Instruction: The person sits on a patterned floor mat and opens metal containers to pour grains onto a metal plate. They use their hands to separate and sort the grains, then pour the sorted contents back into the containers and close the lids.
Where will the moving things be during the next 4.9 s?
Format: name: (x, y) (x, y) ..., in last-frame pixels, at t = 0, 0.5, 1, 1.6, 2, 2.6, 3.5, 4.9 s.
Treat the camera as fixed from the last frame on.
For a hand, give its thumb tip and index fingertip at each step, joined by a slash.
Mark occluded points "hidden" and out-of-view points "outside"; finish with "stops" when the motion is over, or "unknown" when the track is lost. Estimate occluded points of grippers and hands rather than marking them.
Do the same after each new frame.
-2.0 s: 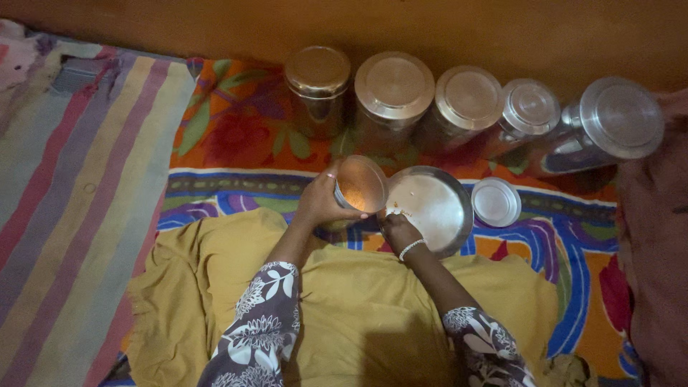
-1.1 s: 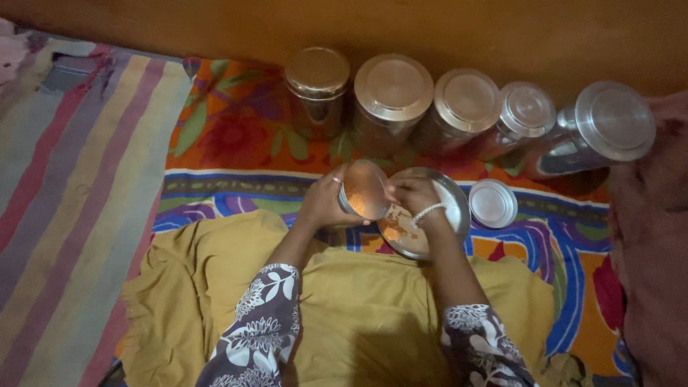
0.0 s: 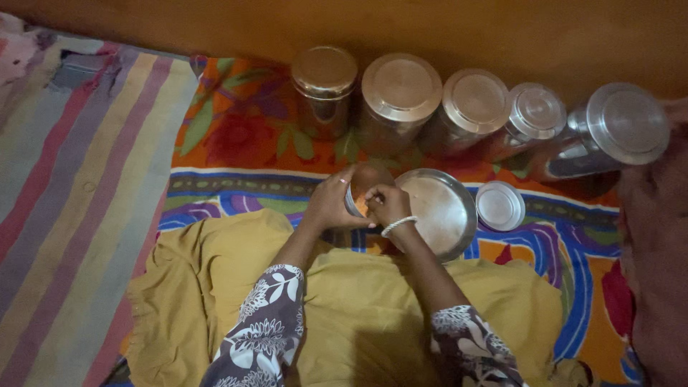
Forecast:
right hand: (368, 202)/(367, 201) (417, 246)/(431, 222) (401, 215)/(395, 200) (405, 242)/(398, 218) (386, 233)/(382, 223) (419, 210)/(415, 203) (372, 198)/(378, 195) (407, 225)/(404, 224)

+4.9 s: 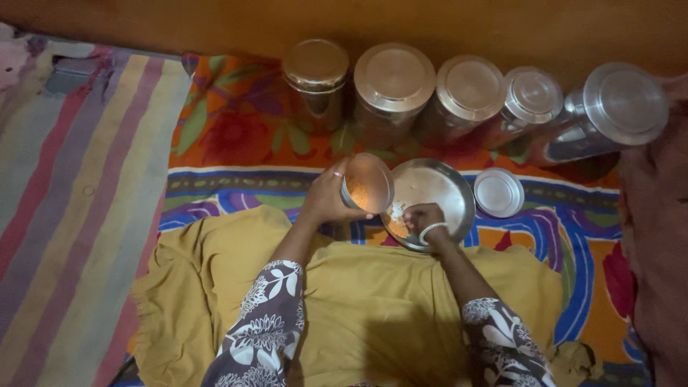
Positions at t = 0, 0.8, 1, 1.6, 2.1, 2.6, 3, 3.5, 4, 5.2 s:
left hand: (369, 218)/(351, 154) (371, 218)/(347, 155) (371, 218)/(349, 154) (368, 218)/(350, 155) (369, 217)/(347, 155) (370, 215)/(350, 151) (370, 216)/(348, 153) (371, 216)/(348, 153) (372, 216)/(350, 152) (352, 222)/(339, 176)
right hand: (407, 216)/(405, 215) (368, 181)/(359, 173) (371, 187)/(372, 184) (406, 205)/(402, 201) (408, 227)/(401, 218) (395, 236)/(388, 228) (405, 218)/(402, 221) (394, 181)/(390, 177) (364, 192)/(361, 183) (426, 208)/(432, 205)

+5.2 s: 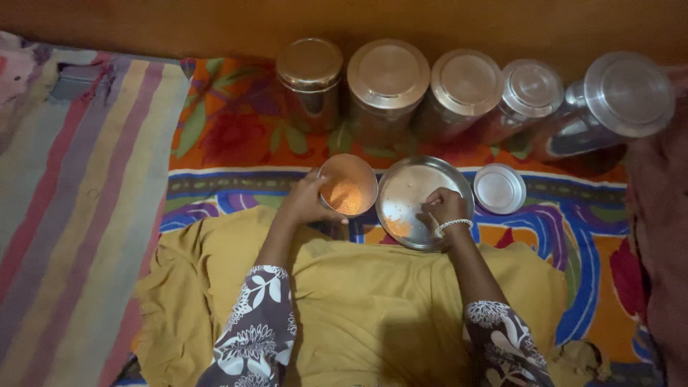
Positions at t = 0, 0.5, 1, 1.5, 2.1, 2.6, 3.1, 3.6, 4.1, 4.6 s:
small steel container of orange lentils: (347, 187) (355, 193) (372, 201) (367, 211) stops
round steel plate: (425, 203) (429, 201) (454, 186) (462, 165) (382, 143) (379, 147) (375, 153) (374, 170) (374, 188) (527, 149)
left hand: (345, 223)/(332, 177) (355, 226)/(330, 206) (365, 230)/(347, 214) (357, 196)/(326, 148) (310, 142)/(323, 127) (310, 166)/(313, 138) (303, 165)/(312, 139) (303, 177)/(316, 149) (298, 196)/(320, 158) (358, 166)/(350, 141)
right hand: (422, 207)/(428, 203) (474, 209)/(484, 206) (498, 212)/(503, 217) (516, 196)/(512, 207) (442, 154)/(443, 145) (409, 159)/(422, 165) (422, 174)/(416, 168) (423, 183)/(418, 178) (419, 186)/(425, 177) (542, 198)/(531, 199)

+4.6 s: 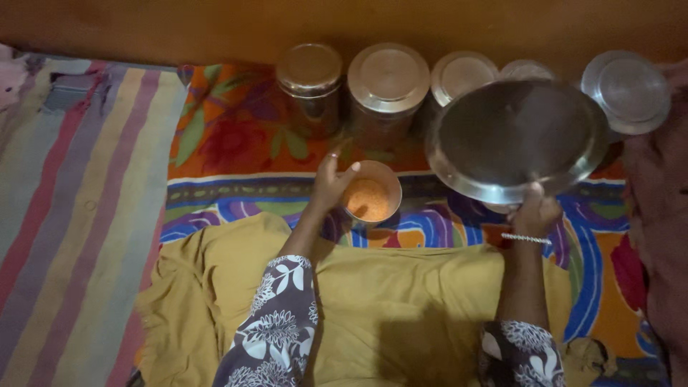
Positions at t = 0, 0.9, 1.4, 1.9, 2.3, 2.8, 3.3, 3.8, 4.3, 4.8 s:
small steel container of orange lentils: (370, 196) (354, 192) (349, 189) (337, 194) (348, 204) (346, 204) (342, 199) (240, 124) (229, 85) (239, 88)
small steel lid: (498, 207) (498, 207) (498, 185) (378, 166) (353, 180) (351, 181) (346, 180) (230, 96) (222, 61) (233, 62)
round steel plate: (518, 141) (421, 200) stops
medium steel container for dark seeds: (312, 104) (312, 104) (312, 104) (312, 104) (312, 104) (312, 104) (312, 104) (312, 104) (312, 104) (294, 101)
shiny rounded steel lid: (308, 68) (308, 68) (308, 68) (308, 68) (308, 68) (308, 68) (308, 68) (308, 68) (308, 68) (288, 67)
left hand: (357, 164)/(347, 141) (328, 175)/(332, 162) (324, 162)/(325, 157) (317, 149)/(321, 172) (337, 160)/(333, 156) (328, 164)/(323, 160) (345, 221)/(331, 160) (254, 114)/(193, 73) (233, 64)/(180, 36) (294, 110)/(263, 107)
right hand: (533, 189)/(523, 190) (470, 205)/(480, 205) (481, 223)/(486, 212) (414, 177)/(412, 166) (385, 187)/(378, 184) (382, 184)/(377, 177) (395, 179)/(365, 176) (275, 90)/(254, 86) (291, 132)/(299, 125) (288, 116)/(325, 88)

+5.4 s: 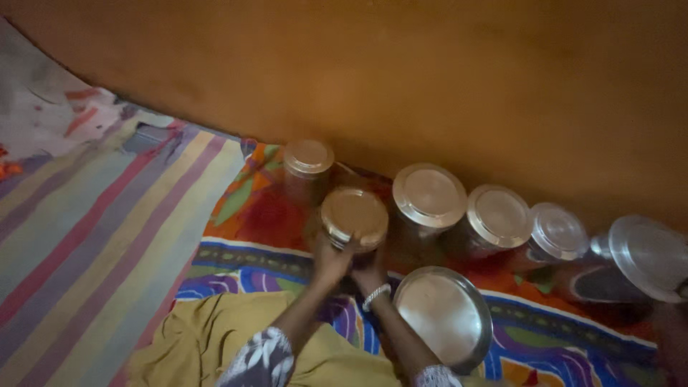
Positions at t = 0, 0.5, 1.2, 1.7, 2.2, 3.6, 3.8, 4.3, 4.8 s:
medium steel container for dark seeds: (353, 239) (364, 317) (384, 310) (385, 303) (402, 307) (442, 289) (452, 283) (390, 286) (382, 288)
shiny rounded steel lid: (354, 215) (363, 287) (563, 314) (566, 362) (553, 351) stops
left hand: (360, 237)/(325, 217) (360, 296)/(319, 289) (374, 367)/(363, 327) (386, 352)/(369, 327) (383, 346)/(387, 305) (329, 265)/(347, 270) (327, 264)/(347, 267) (311, 267)/(327, 257) (346, 275)/(343, 268)
right hand: (340, 265)/(367, 237) (380, 315)/(395, 281) (538, 327)/(558, 303) (507, 341)/(528, 331) (407, 355)/(403, 352) (491, 307)/(483, 300) (499, 314)/(488, 306) (392, 325)/(385, 324) (453, 306)/(462, 285)

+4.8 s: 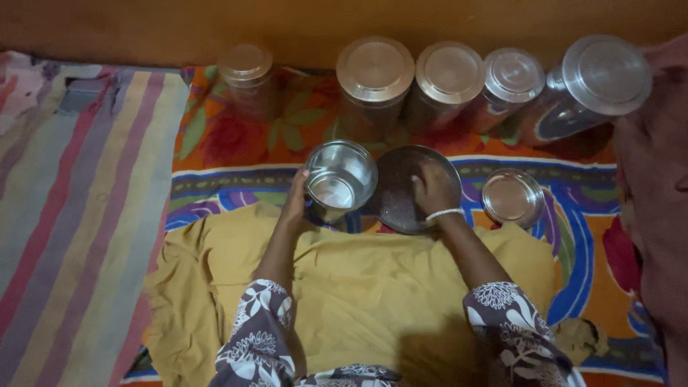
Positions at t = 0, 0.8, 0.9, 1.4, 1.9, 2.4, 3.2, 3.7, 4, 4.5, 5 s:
left hand: (304, 175)/(305, 173) (306, 177)/(309, 172) (301, 172)/(310, 174) (302, 172)/(315, 171) (304, 179)/(316, 183) (309, 178)/(320, 172) (309, 178)/(315, 167) (309, 178)/(318, 168) (308, 179)/(316, 170) (305, 177)/(316, 169) (309, 175)/(330, 178)
right hand: (410, 179)/(416, 158) (403, 184)/(413, 187) (407, 177)/(416, 185) (429, 176)/(424, 179) (430, 174)/(440, 184) (382, 94)/(393, 116) (376, 54)/(388, 85) (357, 86)/(369, 113) (329, 163)/(338, 172) (397, 163)/(400, 154) (393, 192)/(407, 179)

